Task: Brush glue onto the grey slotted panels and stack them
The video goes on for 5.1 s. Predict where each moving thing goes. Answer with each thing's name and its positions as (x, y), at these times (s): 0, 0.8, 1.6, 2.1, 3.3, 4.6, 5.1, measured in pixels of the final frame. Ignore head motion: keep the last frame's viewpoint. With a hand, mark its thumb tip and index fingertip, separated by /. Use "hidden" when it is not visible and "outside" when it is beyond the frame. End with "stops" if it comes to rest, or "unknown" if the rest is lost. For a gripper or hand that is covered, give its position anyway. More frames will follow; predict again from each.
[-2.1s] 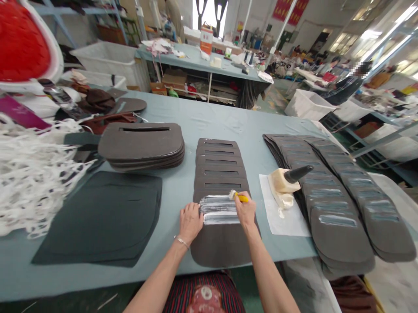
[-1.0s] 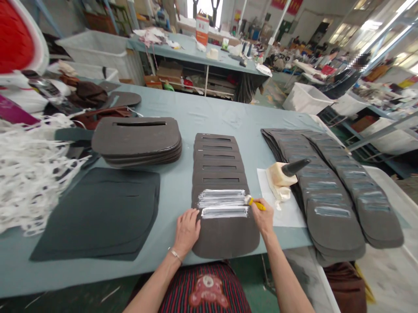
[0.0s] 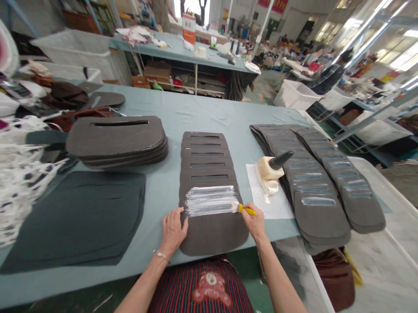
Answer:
yellow-handled glue brush: (244, 210) (214, 174) (226, 173) (217, 172) (230, 174) (253, 166) (283, 186)
left hand: (185, 219)/(185, 211) (185, 186)/(186, 182) (185, 186)/(185, 181) (185, 185)/(185, 181) (185, 192)/(188, 187) (184, 168)/(183, 167) unknown
right hand: (240, 210)/(239, 210) (214, 173)/(213, 174) (228, 171)/(227, 173) (214, 172)/(213, 173) (226, 175)/(225, 177) (253, 164)/(252, 166) (285, 183)/(282, 185)

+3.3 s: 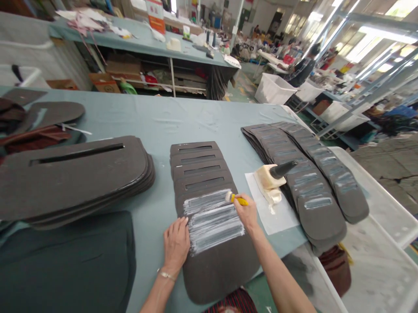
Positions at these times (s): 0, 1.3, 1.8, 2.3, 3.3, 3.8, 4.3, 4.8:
yellow-handled glue brush: (237, 199) (260, 184) (292, 200) (277, 198) (192, 184) (189, 173) (187, 168) (215, 160)
left hand: (187, 229)/(189, 219) (180, 197)/(178, 194) unknown
right hand: (234, 202)/(231, 202) (260, 183)/(258, 183) (293, 197)/(290, 198) (276, 196)/(274, 196) (195, 183)/(193, 184) (191, 171)/(190, 173) (188, 166)/(187, 167) (210, 160)/(210, 163)

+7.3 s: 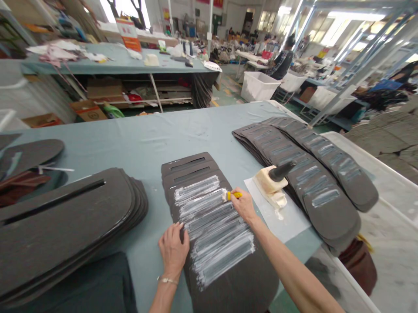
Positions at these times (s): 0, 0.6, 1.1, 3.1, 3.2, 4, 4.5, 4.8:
yellow-handled glue brush: (233, 196) (231, 198) (228, 177) (296, 206) (279, 195) (211, 162) (204, 161) (171, 161)
left hand: (186, 231)/(185, 224) (186, 232)/(185, 225) (179, 207)/(179, 202) unknown
right hand: (238, 194)/(235, 194) (230, 199)/(227, 199) (226, 177)/(224, 177) (297, 203)/(293, 204) (278, 193)/(276, 194) (208, 161)/(208, 162) (200, 161)/(200, 162) (175, 159)/(174, 159)

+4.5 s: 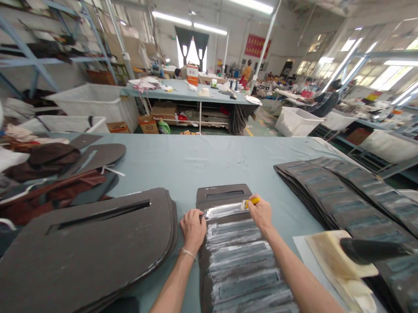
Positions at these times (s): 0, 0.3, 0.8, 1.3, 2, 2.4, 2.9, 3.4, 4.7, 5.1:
yellow-handled glue brush: (251, 203) (213, 192) (249, 189) (223, 186) (247, 181) (233, 182) (228, 191) (222, 198) (240, 195) (260, 204)
left hand: (202, 217)/(203, 214) (202, 207)/(206, 202) (201, 207)/(205, 203) (201, 202)/(204, 198) (203, 199)/(203, 195) (204, 200)/(204, 196) (202, 211)/(204, 206) (205, 214)/(207, 210) (199, 211)/(203, 206) (201, 229)/(206, 220)
right hand: (246, 201)/(244, 201) (218, 191)/(216, 191) (251, 187)/(248, 187) (220, 185)/(218, 185) (246, 179)/(244, 178) (236, 181)/(233, 180) (228, 192)/(225, 192) (230, 197)/(226, 196) (244, 195)/(240, 194) (260, 204)/(257, 202)

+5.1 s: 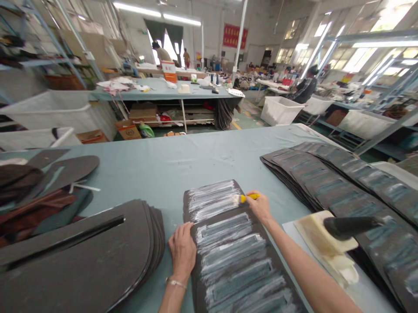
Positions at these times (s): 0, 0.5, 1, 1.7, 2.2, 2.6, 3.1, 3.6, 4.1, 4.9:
yellow-handled glue brush: (246, 197) (222, 209) (209, 221) (245, 210) (235, 208) (234, 219) (265, 223) (265, 231) (254, 230) (233, 269)
left hand: (188, 233)/(194, 224) (195, 241)/(199, 232) (194, 243)/(199, 232) (195, 242)/(199, 233) (194, 243)/(198, 233) (188, 245)/(194, 235) (195, 265)/(200, 254) stops
right hand: (246, 198)/(243, 196) (226, 210)/(222, 208) (215, 220)/(211, 221) (245, 212)/(242, 211) (235, 210)/(233, 210) (233, 219)/(230, 221) (261, 224)/(257, 223) (263, 233)/(259, 233) (260, 229)/(256, 229) (237, 271)/(235, 271)

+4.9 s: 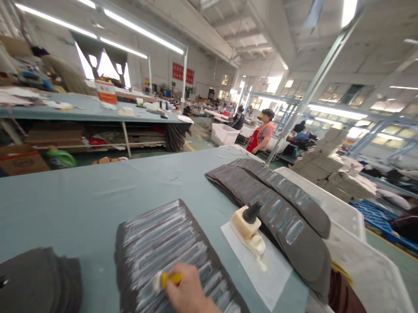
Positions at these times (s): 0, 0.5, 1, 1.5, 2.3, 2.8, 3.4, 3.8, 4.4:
yellow-handled glue brush: (168, 279) (217, 243) outside (217, 271) (174, 235) (178, 214) (161, 209) (146, 208) (202, 219)
right hand: (171, 279)/(169, 280) (219, 244)/(216, 245) outside (218, 270)/(216, 271) (176, 233)/(175, 234) (179, 213)/(177, 214) (164, 206)/(162, 207) (149, 206)/(147, 206) (202, 224)/(199, 221)

